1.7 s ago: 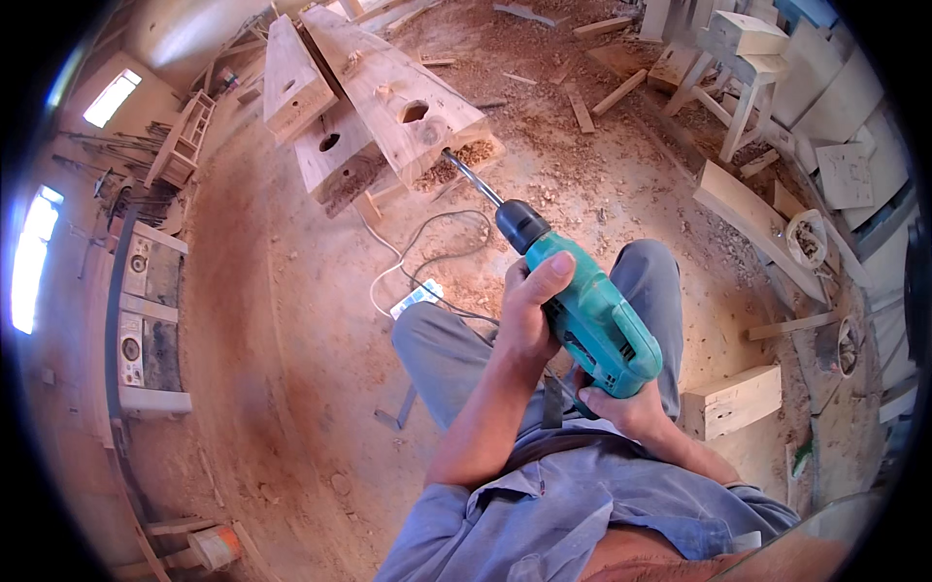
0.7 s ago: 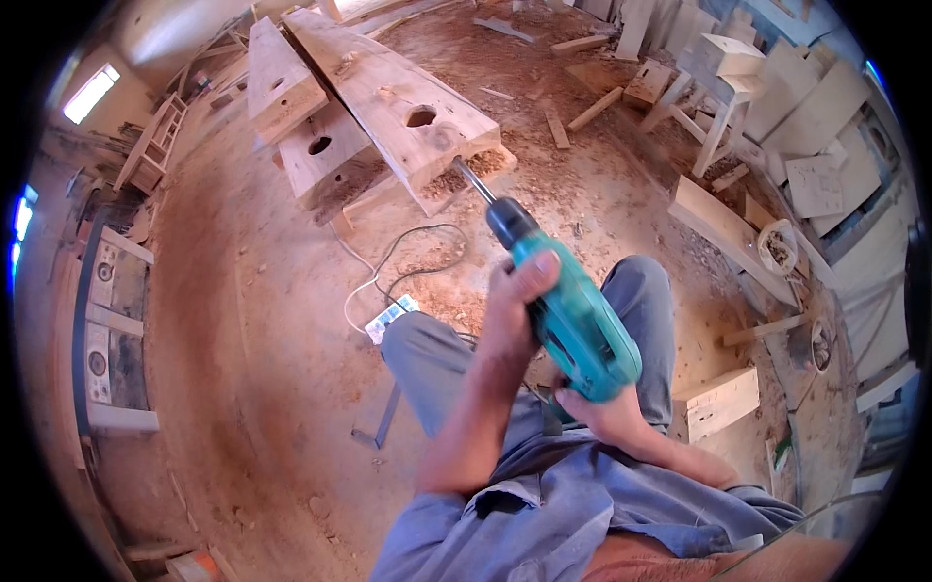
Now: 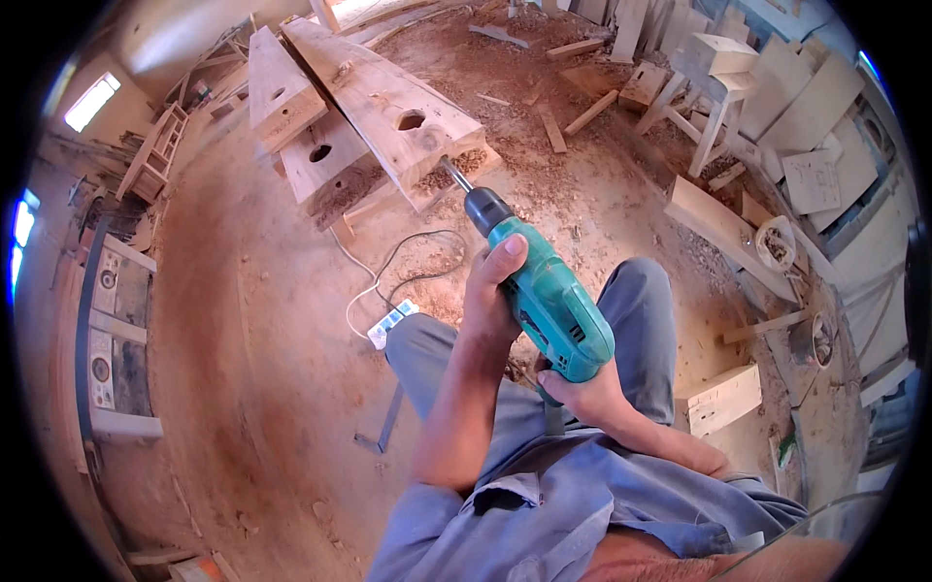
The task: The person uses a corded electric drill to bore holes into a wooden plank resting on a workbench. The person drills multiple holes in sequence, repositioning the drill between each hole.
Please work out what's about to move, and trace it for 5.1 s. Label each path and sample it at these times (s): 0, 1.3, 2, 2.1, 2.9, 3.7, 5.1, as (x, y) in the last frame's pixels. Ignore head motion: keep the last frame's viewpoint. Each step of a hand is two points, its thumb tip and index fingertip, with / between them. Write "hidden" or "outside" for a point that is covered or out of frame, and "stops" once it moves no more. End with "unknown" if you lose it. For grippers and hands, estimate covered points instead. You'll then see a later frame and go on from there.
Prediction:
teal corded electric drill: (548, 291) (515, 248) (550, 285) (556, 286) (525, 257) (565, 286) (537, 271)
left hand: (513, 246)/(544, 241) (474, 200)/(512, 204) (506, 233)/(542, 237) (511, 234)/(545, 238) (480, 195)/(514, 206) (519, 224)/(545, 230) (492, 207)/(525, 218)
right hand: (544, 380)/(544, 347) (524, 331)/(525, 322) (549, 365)/(551, 348) (552, 368)/(555, 348) (527, 343)/(529, 319) (560, 383)/(560, 349) (536, 362)/(537, 329)

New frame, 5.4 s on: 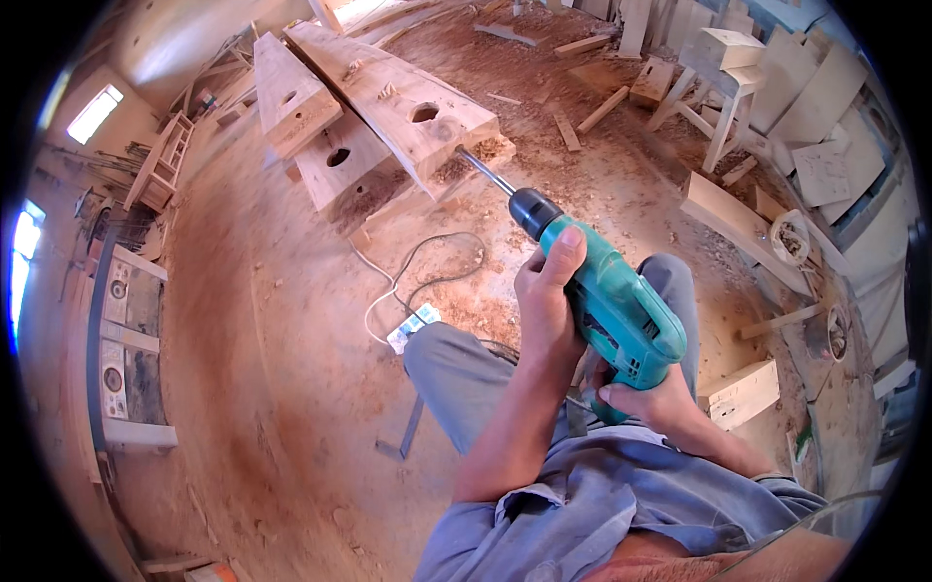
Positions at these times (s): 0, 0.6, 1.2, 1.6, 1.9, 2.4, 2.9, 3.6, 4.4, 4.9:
teal corded electric drill: (609, 294) (582, 276) (570, 277) (570, 293) (566, 300) (651, 276) (654, 288) (626, 299) (610, 283) (605, 286)
left hand: (562, 228)/(585, 236) (532, 211)/(556, 224) (528, 211)/(550, 227) (526, 224)/(543, 238) (536, 236)/(548, 243) (625, 211)/(597, 190) (395, 276)/(355, 258) (690, 323)/(675, 271) (671, 287)/(634, 266) (665, 273)/(624, 267)
right hand: (603, 393)/(600, 361) (574, 368)/(574, 343) (562, 367)/(564, 351) (553, 379)/(554, 358) (551, 388)/(554, 361) (629, 374)/(625, 326) (651, 377)/(644, 335) (636, 394)/(627, 342) (621, 386)/(615, 350) (605, 392)/(603, 362)

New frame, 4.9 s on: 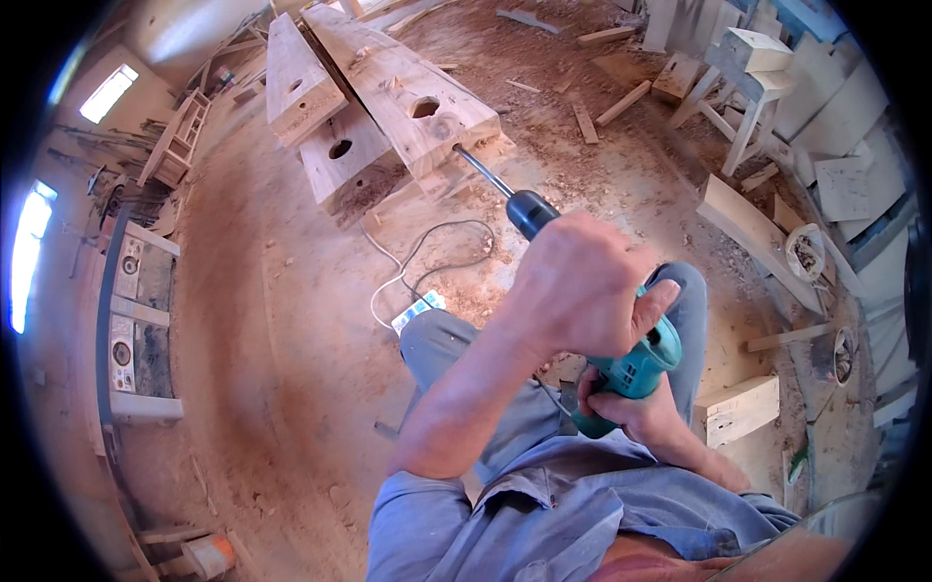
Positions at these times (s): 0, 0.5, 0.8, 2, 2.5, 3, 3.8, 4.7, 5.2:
teal corded electric drill: (597, 298) (590, 301) (588, 304) (606, 290) (602, 293) (580, 296) (564, 300) (562, 281) (576, 296)
left hand: (660, 292)/(617, 282) (651, 290)/(615, 281) (651, 291)/(614, 283) (673, 258)/(632, 259) (660, 259)/(627, 258) (639, 271)/(605, 270) (620, 278)/(589, 278) (631, 226)/(598, 238) (641, 244)/(602, 254)
right hand: (590, 404)/(591, 374) (578, 404)/(580, 378) (575, 405)/(577, 380) (602, 401)/(597, 364) (590, 402)/(587, 367) (560, 398)/(562, 374) (536, 395)/(539, 376) (553, 384)/(552, 357) (552, 393)/(554, 372)

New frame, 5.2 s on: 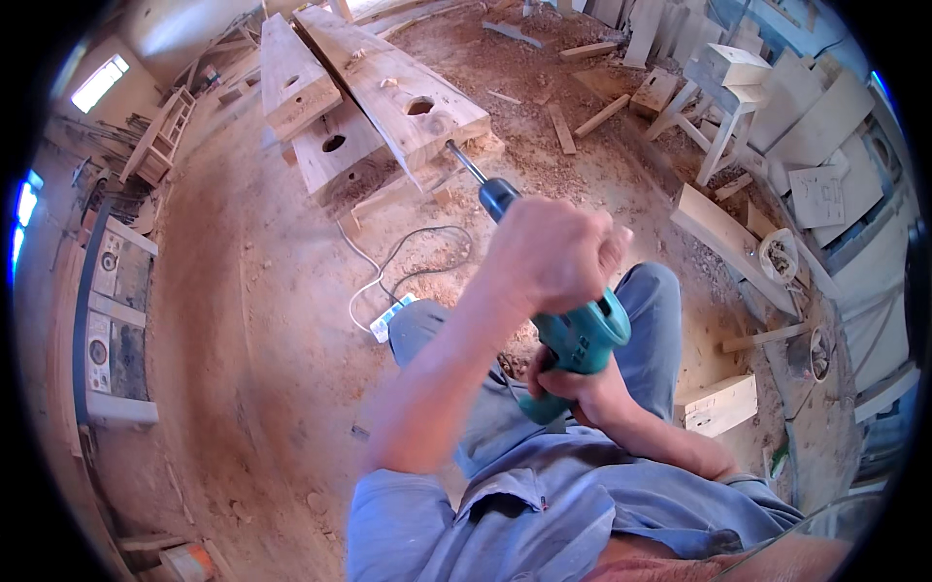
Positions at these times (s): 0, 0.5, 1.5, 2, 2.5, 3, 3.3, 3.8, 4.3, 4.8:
teal corded electric drill: (561, 284) (560, 285) (560, 294) (567, 297) (535, 265) (541, 284) (540, 273) (531, 265) (535, 274) (535, 282)
left hand: (621, 234)/(585, 244) (617, 233)/(584, 242) (617, 252)/(590, 258) (620, 241)/(590, 253) (589, 205)/(562, 221) (593, 228)/(558, 240) (589, 221)/(560, 232) (587, 222)/(557, 231) (588, 222)/(560, 232) (591, 231)/(562, 237)
right hand: (539, 379)/(540, 359) (534, 379)/(533, 358) (540, 385)/(541, 363) (552, 389)/(552, 373) (521, 362)/(524, 350) (517, 371)/(520, 361) (520, 361)/(522, 349) (514, 362)/(517, 347) (514, 367)/(515, 353) (509, 372)/(512, 357)

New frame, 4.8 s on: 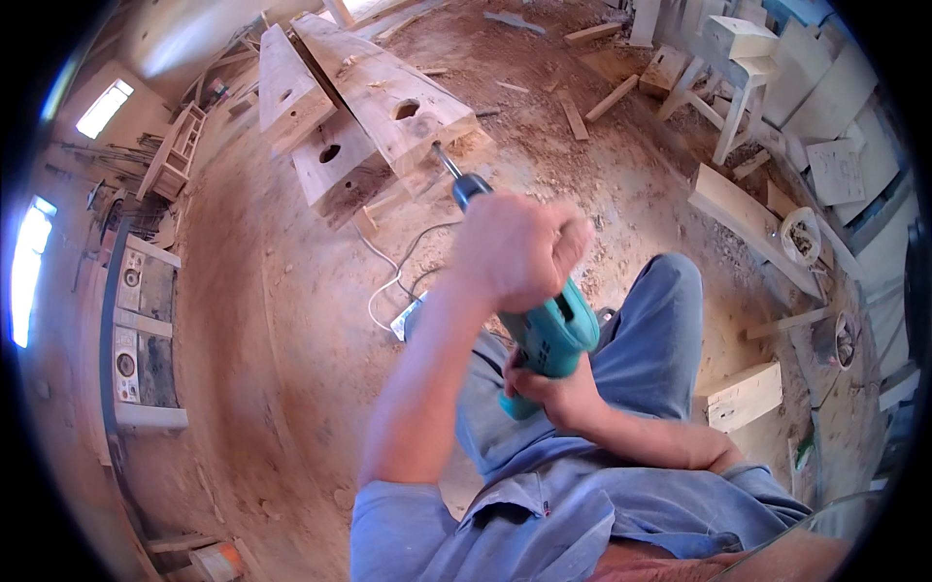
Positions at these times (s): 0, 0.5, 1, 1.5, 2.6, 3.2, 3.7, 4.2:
teal corded electric drill: (530, 279) (539, 276) (559, 291) (536, 271) (576, 323) (575, 276) (557, 263) (561, 266)
left hand: (583, 224)/(555, 232) (603, 219)/(574, 231) (615, 229)/(583, 239) (602, 220)/(566, 232) (655, 321)/(625, 308) (633, 280)/(617, 263) (606, 250)/(593, 241) (605, 254)/(595, 244)
right hand: (509, 371)/(513, 356) (528, 375)/(528, 361) (538, 382)/(539, 363) (521, 374)/(524, 353) (575, 405)/(576, 383) (562, 351)/(566, 329) (547, 335)/(553, 315) (548, 332)/(556, 310)

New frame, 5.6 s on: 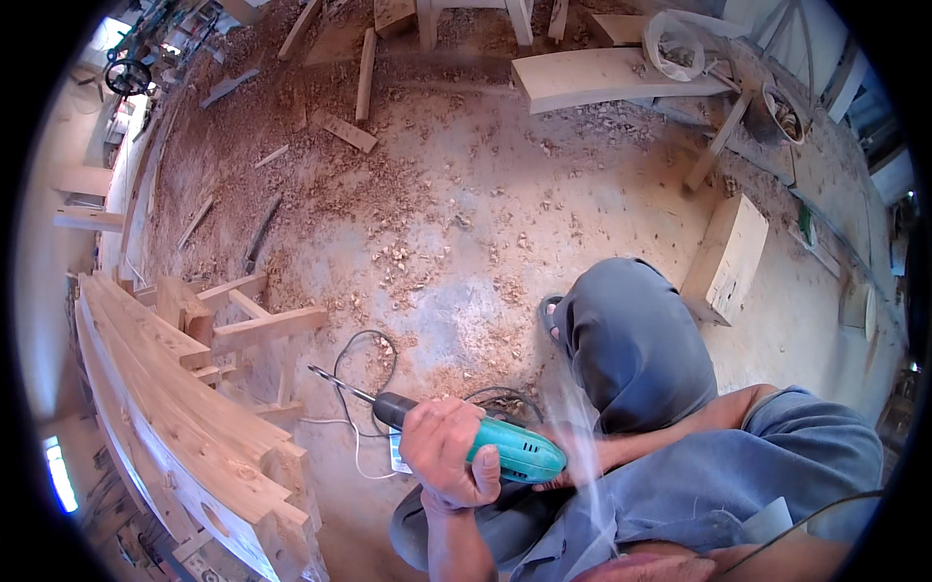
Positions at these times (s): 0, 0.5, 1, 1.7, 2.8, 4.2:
teal corded electric drill: (475, 441) (479, 432) (499, 421) (560, 497) (523, 555) (476, 557)
left hand: (496, 441)/(479, 416) (498, 432)/(481, 401) (534, 425)/(503, 414) (638, 536)/(606, 535) (592, 578)/(529, 575) (508, 544)/(466, 518)
right hand: (534, 486)/(521, 457) (536, 484)/(523, 453) (557, 470)/(542, 448) (598, 501)/(585, 485) (589, 556)/(574, 550) (555, 581)/(524, 566)

